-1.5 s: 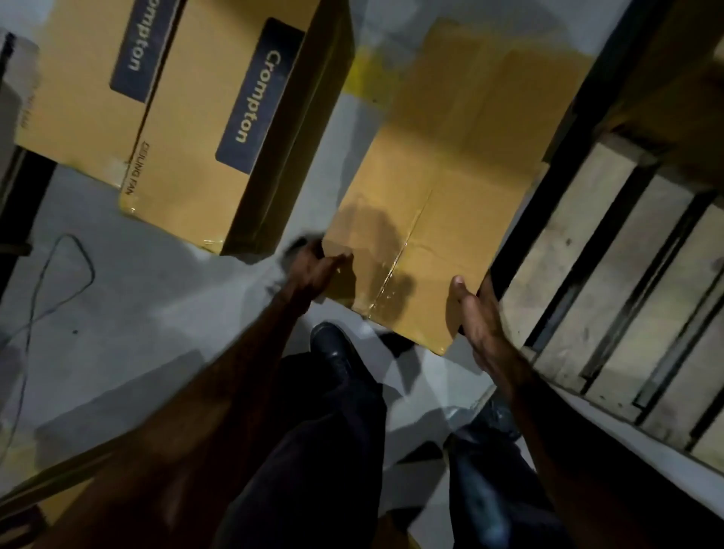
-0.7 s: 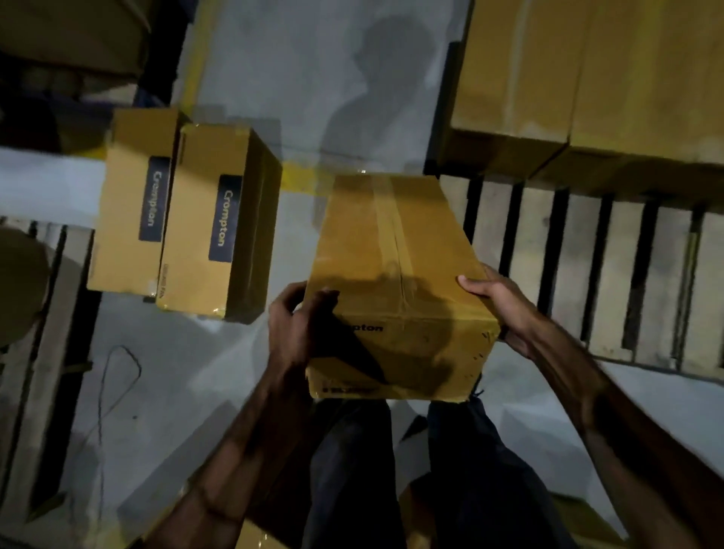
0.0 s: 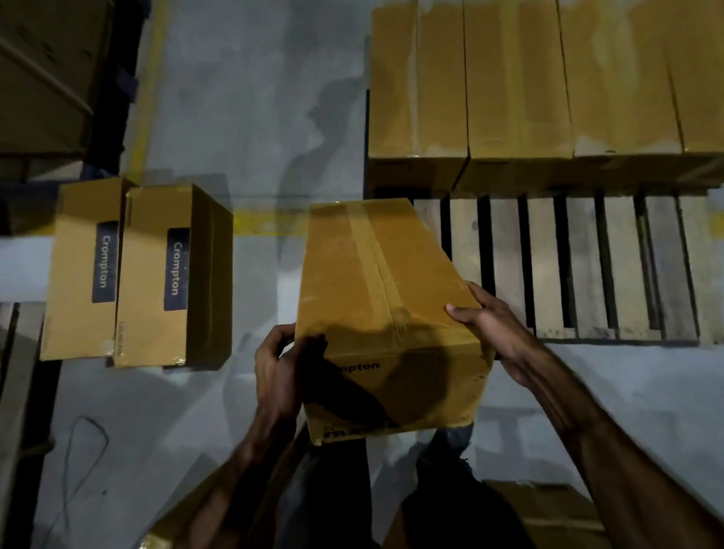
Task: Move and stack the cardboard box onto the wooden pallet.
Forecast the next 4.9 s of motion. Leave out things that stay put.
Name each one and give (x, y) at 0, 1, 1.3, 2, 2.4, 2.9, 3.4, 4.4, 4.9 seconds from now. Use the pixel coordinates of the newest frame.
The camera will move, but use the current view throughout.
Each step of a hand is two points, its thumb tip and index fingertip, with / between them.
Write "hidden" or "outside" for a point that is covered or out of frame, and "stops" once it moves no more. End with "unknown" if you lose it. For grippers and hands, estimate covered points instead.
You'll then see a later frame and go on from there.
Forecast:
brown Crompton cardboard box: (385, 311) (421, 284) (421, 280) (417, 267) (416, 263) (417, 262) (415, 263) (416, 258) (417, 254)
left hand: (318, 335)/(317, 334) (392, 364)/(374, 347) (394, 347)/(374, 326) (391, 331)/(368, 319) (387, 328)/(369, 317) (385, 331)/(371, 319) (379, 330)/(368, 317) (386, 333)/(364, 314) (350, 392)/(335, 368)
right hand: (447, 302)/(449, 279) (471, 358)/(481, 325) (469, 355)/(474, 327) (465, 339)/(466, 314) (462, 335)/(463, 310) (466, 335)/(465, 309) (463, 337)/(464, 309) (465, 338)/(466, 312) (432, 358)/(442, 332)

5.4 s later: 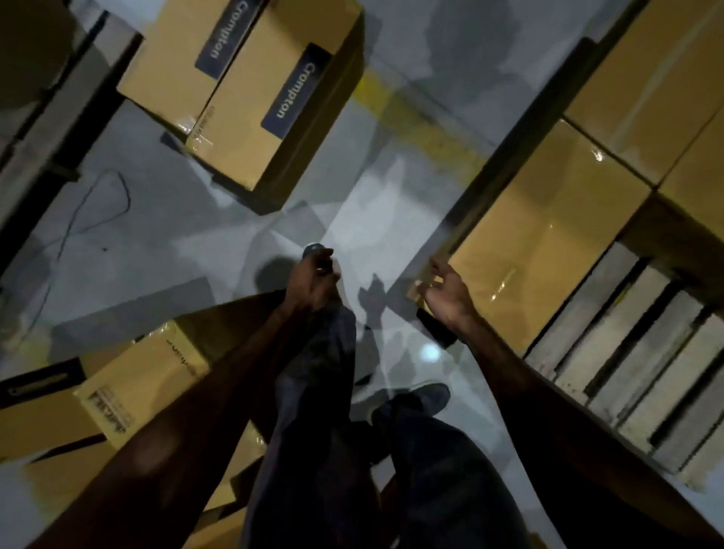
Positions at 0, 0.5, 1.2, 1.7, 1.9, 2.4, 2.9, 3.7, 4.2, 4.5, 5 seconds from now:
brown Crompton cardboard box: (277, 96) (277, 96) (287, 86) (329, 112) (354, 135) (355, 120) (365, 87) outside outside outside (639, 424)
left hand: (337, 277)/(334, 261) (238, 160)/(234, 157) (223, 150)/(204, 134) (272, 143)/(273, 151) (286, 153)/(281, 162) (287, 121)/(290, 123) outside unknown
right hand: (413, 284)/(426, 260) (306, 178)/(320, 163) (295, 164)/(287, 138) (308, 154)/(328, 161) (338, 164)/(357, 193) (377, 135)/(382, 134) outside outside outside outside (722, 507)/(701, 507)

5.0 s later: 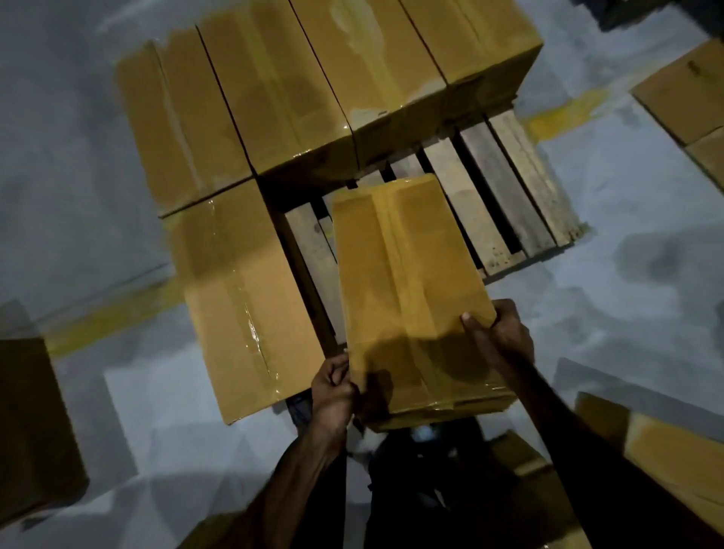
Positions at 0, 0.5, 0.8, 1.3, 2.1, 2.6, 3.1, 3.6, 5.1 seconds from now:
brown Crompton cardboard box: (416, 300) (389, 280) (390, 280) (367, 271) (360, 261) (356, 260) (353, 261) (352, 257) (347, 248)
left hand: (353, 389)/(355, 364) (376, 352)/(372, 339) (368, 330)/(352, 314) (339, 287)/(317, 288) (319, 317)/(288, 281) (314, 315)/(287, 280) (314, 315)/(287, 281) (314, 313)/(290, 280) (257, 387)/(226, 389)
right hand: (461, 310)/(486, 308) (436, 308)/(455, 297) (425, 289)/(434, 275) (389, 250)/(402, 235) (380, 249)/(387, 235) (378, 258)/(389, 238) (392, 284)/(415, 287) (415, 279)/(423, 313) (411, 330)/(431, 322)

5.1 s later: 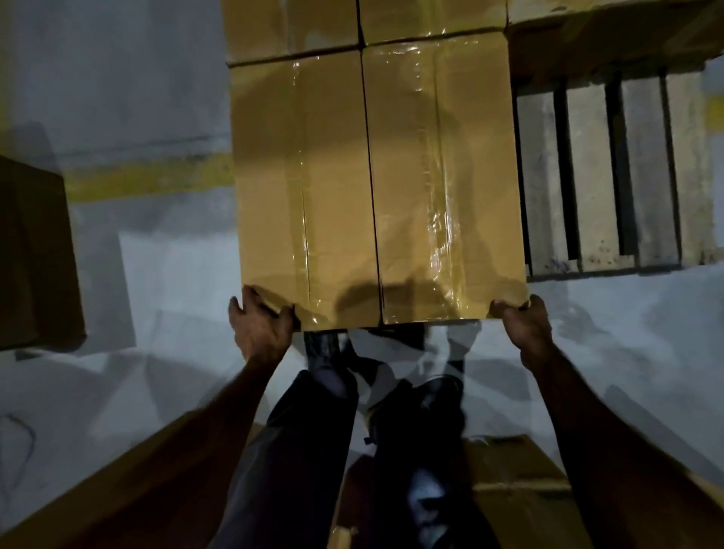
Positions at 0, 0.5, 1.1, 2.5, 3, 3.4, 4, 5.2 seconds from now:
brown Crompton cardboard box: (443, 181) (446, 179) (436, 50) stops
brown Crompton cardboard box: (36, 258) (36, 258) (36, 258) (36, 258) (36, 258) (36, 258) (6, 248) outside
left hand: (294, 307)/(257, 297) (285, 323)/(259, 298) (271, 353)/(234, 300) outside outside outside outside outside
right hand: (493, 304)/(515, 303) (490, 304)/(508, 298) (444, 338)/(487, 301) outside outside outside outside/(6, 273) outside

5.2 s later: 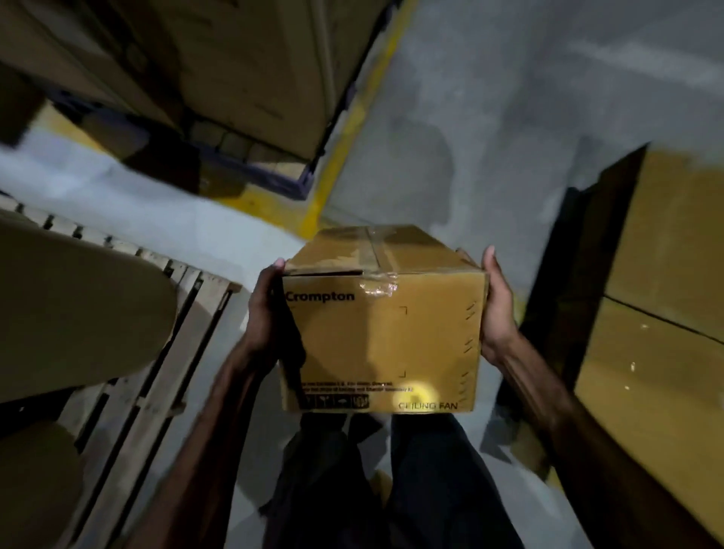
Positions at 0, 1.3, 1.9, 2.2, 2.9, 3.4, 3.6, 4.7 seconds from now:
brown Crompton cardboard box: (382, 323) outside outside outside outside outside outside outside
left hand: (283, 256)/(327, 275) outside outside outside outside outside outside outside
right hand: (486, 245)/(453, 253) outside unknown

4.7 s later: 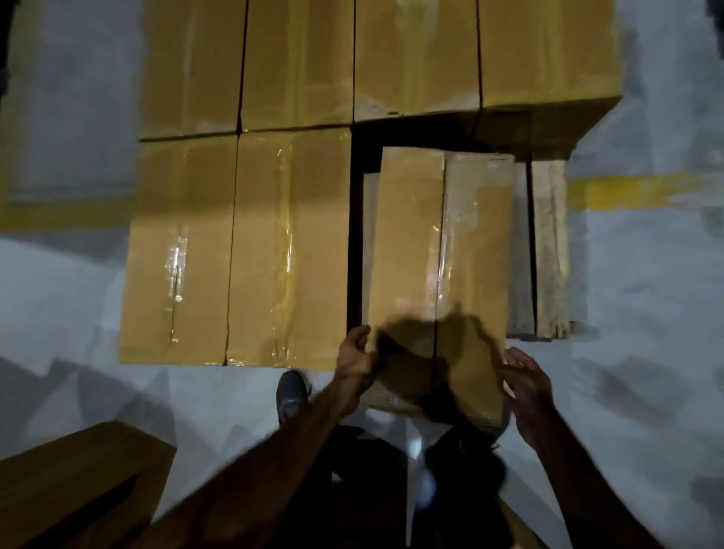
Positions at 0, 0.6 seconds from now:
left hand: (382, 363)/(372, 333) (406, 271)/(382, 247)
right hand: (499, 371)/(508, 351) (471, 268)/(490, 252)

